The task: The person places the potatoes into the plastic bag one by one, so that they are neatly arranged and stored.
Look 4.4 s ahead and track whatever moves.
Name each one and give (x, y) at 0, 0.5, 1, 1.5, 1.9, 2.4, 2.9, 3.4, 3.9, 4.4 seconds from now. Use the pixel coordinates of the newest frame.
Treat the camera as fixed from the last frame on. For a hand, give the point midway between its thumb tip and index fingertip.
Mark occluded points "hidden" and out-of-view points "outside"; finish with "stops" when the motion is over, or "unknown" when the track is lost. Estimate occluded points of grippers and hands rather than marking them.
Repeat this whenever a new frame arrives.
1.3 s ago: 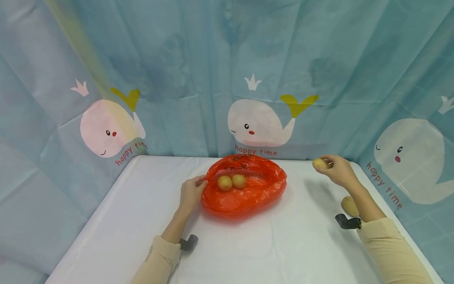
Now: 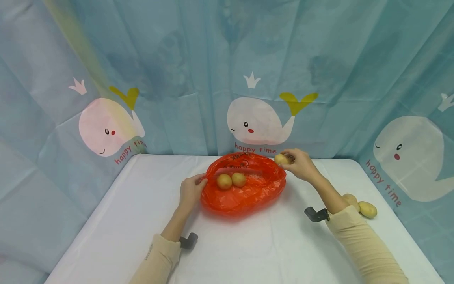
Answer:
small oval potato: (282, 159) (271, 162) (260, 166) (253, 170) (252, 173) (251, 176) stops
right hand: (277, 160) (265, 162) (254, 167) (247, 171) (245, 173) stops

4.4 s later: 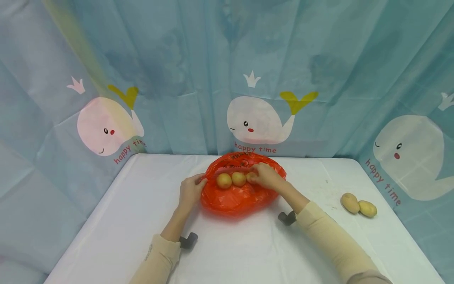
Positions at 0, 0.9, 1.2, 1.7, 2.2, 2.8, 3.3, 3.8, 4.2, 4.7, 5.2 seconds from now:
right hand: (245, 176) (256, 174) (264, 173) (273, 172) (282, 171) (291, 172) (299, 173) (310, 174) (320, 177) (331, 180) (336, 185)

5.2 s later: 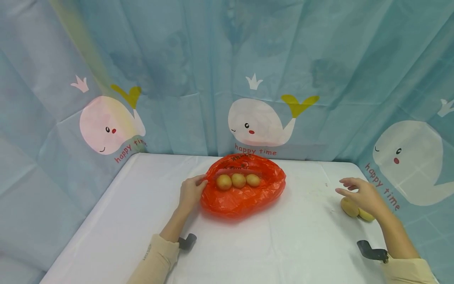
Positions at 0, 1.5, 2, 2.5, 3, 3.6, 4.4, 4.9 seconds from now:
large brownish potato: (350, 207) (347, 206) (346, 205) (345, 204) (342, 202) (336, 198) (327, 191) (317, 186)
right hand: (336, 188) (346, 201) (344, 201) (342, 202) (339, 201) (333, 197) (321, 190) (312, 185)

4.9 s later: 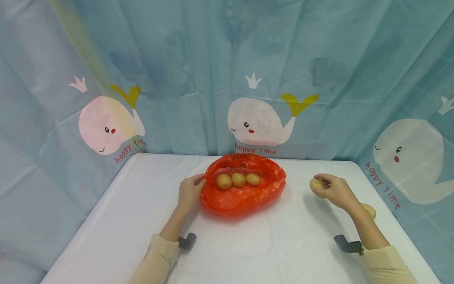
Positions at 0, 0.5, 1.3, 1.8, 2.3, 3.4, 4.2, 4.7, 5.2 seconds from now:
large brownish potato: (317, 185) (305, 180) (284, 172) (266, 172) (252, 175) (228, 191) (227, 197) stops
right hand: (312, 184) (299, 178) (278, 172) (259, 173) (244, 176) (219, 193) (217, 200) (219, 196) (227, 190)

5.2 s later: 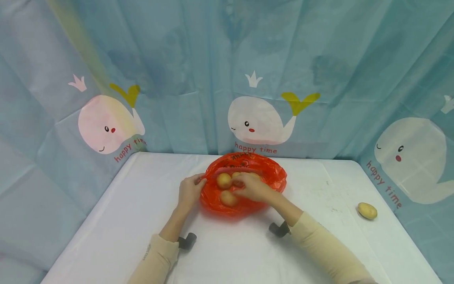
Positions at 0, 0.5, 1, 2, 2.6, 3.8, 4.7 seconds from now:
right hand: (227, 189) (239, 183) (251, 180) (279, 178) (298, 176) (338, 183) (359, 200)

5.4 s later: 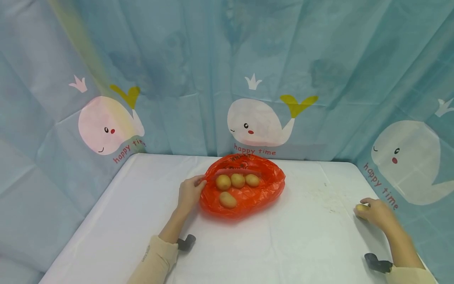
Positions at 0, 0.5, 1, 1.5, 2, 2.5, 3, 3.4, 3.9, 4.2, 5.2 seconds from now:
oblong yellow potato: (363, 210) (363, 209) (361, 206) (352, 197) (342, 188) (330, 181) (314, 176) (303, 174) (288, 172) (277, 173) (253, 180)
right hand: (360, 209) (360, 210) (358, 207) (347, 197) (335, 188) (322, 181) (306, 176) (295, 175) (279, 174) (268, 175) (243, 181)

